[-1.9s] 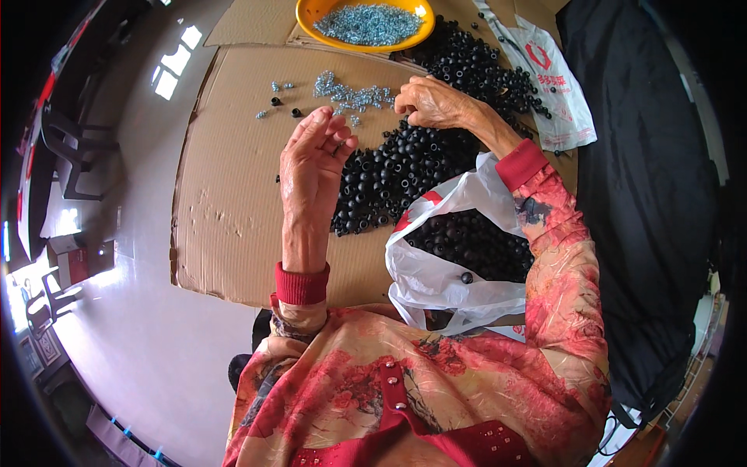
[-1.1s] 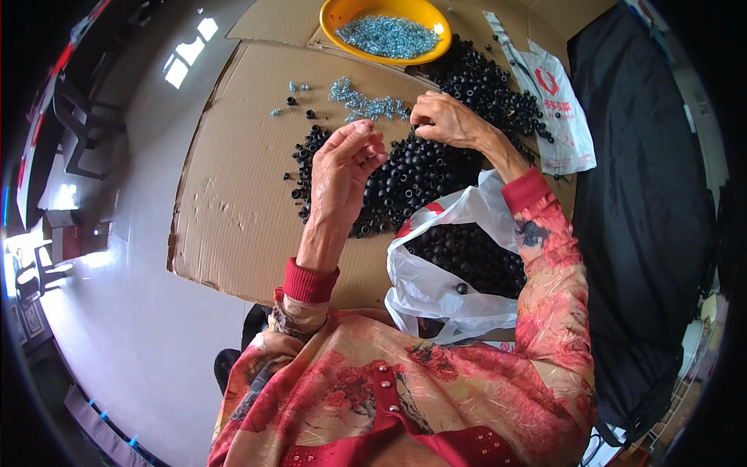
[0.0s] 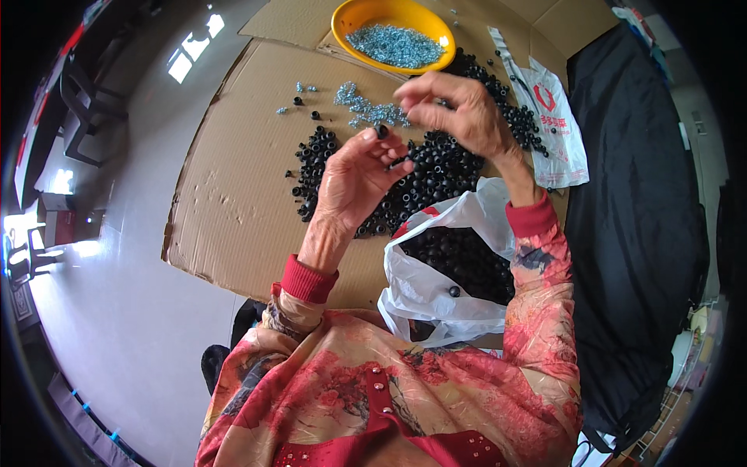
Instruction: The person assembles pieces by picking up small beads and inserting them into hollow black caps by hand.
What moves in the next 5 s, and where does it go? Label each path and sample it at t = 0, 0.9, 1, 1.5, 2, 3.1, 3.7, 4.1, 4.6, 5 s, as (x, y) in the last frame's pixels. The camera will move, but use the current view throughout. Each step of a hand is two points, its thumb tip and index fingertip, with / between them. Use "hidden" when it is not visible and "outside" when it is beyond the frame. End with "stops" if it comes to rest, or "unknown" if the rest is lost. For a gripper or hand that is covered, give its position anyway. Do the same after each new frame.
hollow black cap: (382, 132) (350, 120) (346, 118) (343, 116) (339, 114) (382, 127) (372, 127) (370, 125) (375, 121) (391, 126)
left hand: (367, 133)/(386, 133) (338, 122)/(349, 125) (334, 120)/(348, 121) unknown
right hand: (413, 115)/(401, 97) (416, 125)/(414, 125) (408, 128)/(408, 129) (372, 147)/(364, 145) (382, 143)/(383, 141) (394, 128)/(393, 121) (386, 130)/(378, 120) (429, 112)/(427, 114) (420, 113)/(422, 109) (407, 126)/(410, 115)

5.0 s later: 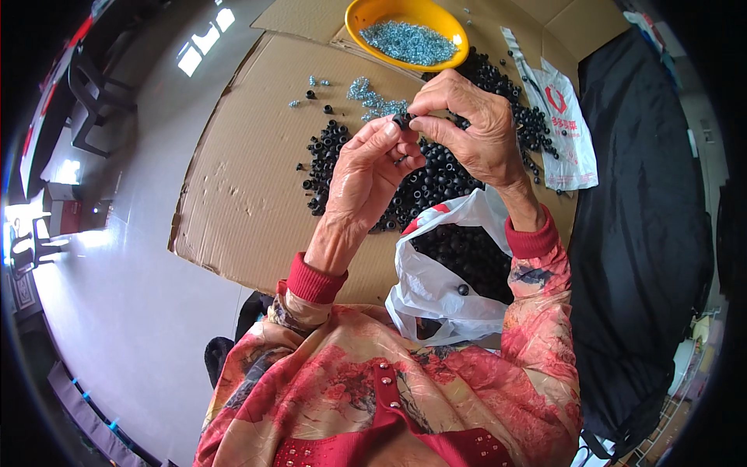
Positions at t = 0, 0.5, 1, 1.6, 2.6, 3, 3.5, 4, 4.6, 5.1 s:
hollow black cap: (402, 121) (406, 124) (411, 131) (412, 135) (416, 137) (418, 140) (472, 203) hidden hidden hidden
left hand: (386, 126)/(401, 127) (394, 126)/(408, 123) (390, 127)/(410, 133) (390, 132)/(412, 136) (395, 137)/(413, 135) (400, 139)/(415, 138) (362, 117)/(381, 117) (350, 113)/(362, 113) (337, 113)/(349, 109) (348, 116)/(357, 113)
right hand: (418, 122)/(420, 111) (422, 127)/(419, 114) (427, 126)/(424, 114) (429, 127)/(425, 119) (425, 143)/(426, 125) (424, 149)/(424, 133) (475, 207)/(480, 194) (456, 138)/(455, 135) (394, 174)/(391, 162) (393, 167)/(387, 160)

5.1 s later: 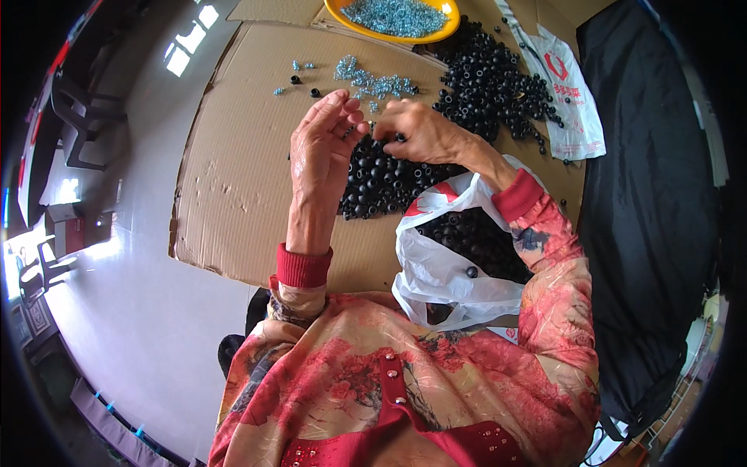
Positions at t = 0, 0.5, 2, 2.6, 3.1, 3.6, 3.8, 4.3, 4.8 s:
hollow black cap: (399, 139) (406, 97) (354, 97) (361, 101) (383, 109) (380, 103) (369, 89) (358, 93) (369, 93)
left hand: (334, 98)/(344, 95) (390, 109)/(402, 106) (344, 103)/(358, 101) (352, 107)/(367, 103) (376, 115)/(386, 107) (377, 108)/(386, 99) (357, 94)/(375, 96) (345, 98)/(360, 96) (355, 97)/(370, 99)
right hand: (388, 147)/(381, 140) (419, 98)/(404, 92) (423, 89)/(418, 87) (405, 105)/(410, 104) (401, 111)/(407, 104) (386, 100)/(392, 91) (376, 97)/(371, 83) (429, 76)/(426, 76) (421, 80)/(416, 75)

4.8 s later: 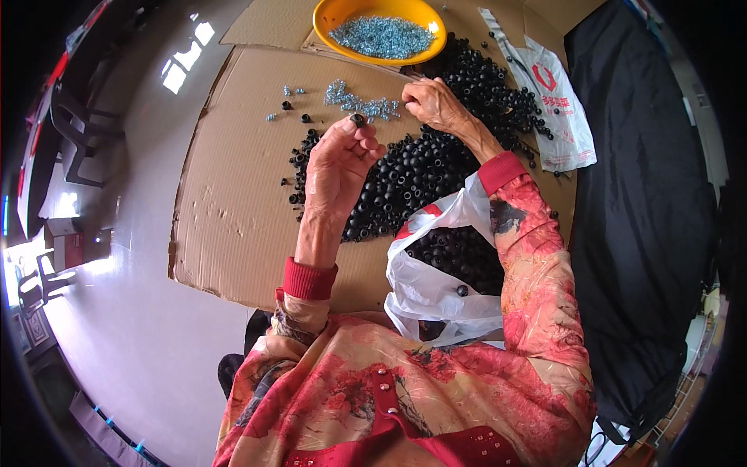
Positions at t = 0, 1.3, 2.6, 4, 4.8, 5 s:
hollow black cap: (357, 119) (383, 116) stops
left hand: (344, 124)/(358, 125) (365, 123)/(383, 115) (375, 124)/(387, 114) (378, 129)/(388, 117) (368, 125)/(387, 122) (364, 125)/(382, 123)
right hand: (411, 101)/(406, 96) (409, 123)/(408, 111) (406, 111)/(397, 99) (396, 106)/(395, 100) (401, 106)/(400, 101) (401, 110)/(399, 100)

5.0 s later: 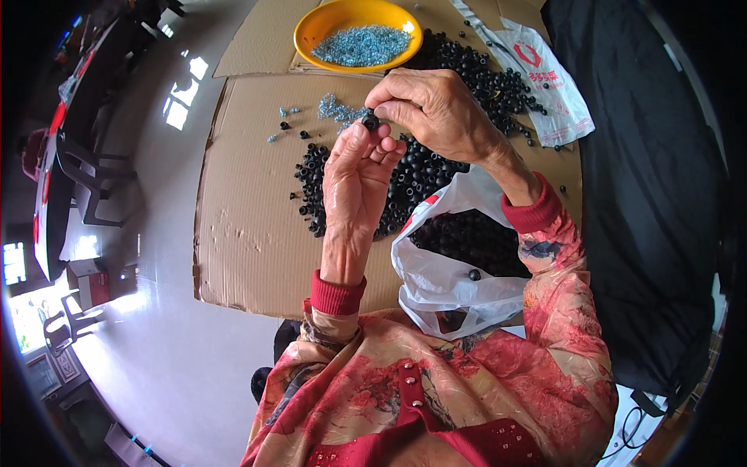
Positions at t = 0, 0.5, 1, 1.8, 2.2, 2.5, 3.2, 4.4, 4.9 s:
hollow black cap: hidden hidden hidden hidden hidden hidden (376, 122) (332, 125) (344, 124)
left hand: (351, 131)/(368, 125) (356, 130)/(374, 120) (361, 135)/(377, 123) (322, 128)/(338, 121) (338, 131)/(350, 126) (344, 129)/(354, 124) (366, 129)/(372, 121) (321, 134)/(334, 126) (332, 131)/(345, 126)
right hand: (380, 110)/(377, 102) (382, 131)/(375, 110) (385, 137)/(378, 117) (471, 203)/(474, 183) (437, 106)/(432, 104) (434, 112)/(429, 113) (384, 127)/(374, 114) (397, 109)/(396, 107) (396, 112)/(400, 112)

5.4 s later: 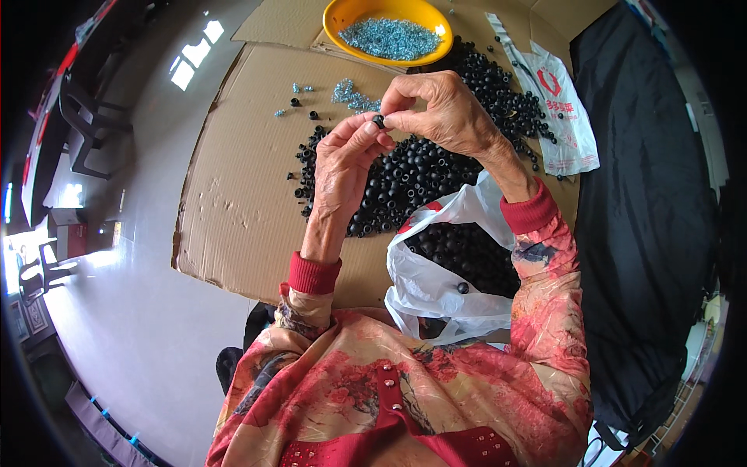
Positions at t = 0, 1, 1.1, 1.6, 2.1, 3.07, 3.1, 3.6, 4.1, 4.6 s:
hollow black cap: (378, 121) (359, 112) (355, 112) (351, 109) (359, 110) (389, 113) (388, 113) (393, 115) (397, 118) (397, 122)
left hand: (367, 126)/(379, 118) (341, 118)/(361, 111) (339, 117)/(357, 111) (334, 116)/(353, 108) (344, 115)/(359, 110) (373, 117)/(390, 107) (374, 117)/(391, 108) (377, 118)/(392, 114) (384, 123)/(396, 117) (379, 127)/(396, 123)
right hand: (392, 118)/(392, 113) (435, 115)/(431, 116) (437, 118)/(433, 119) (403, 135)/(402, 136) (402, 137)/(403, 138) (410, 110)/(400, 100) (410, 110)/(401, 101) (411, 117)/(402, 102) (412, 117)/(403, 107) (409, 114)/(398, 108)

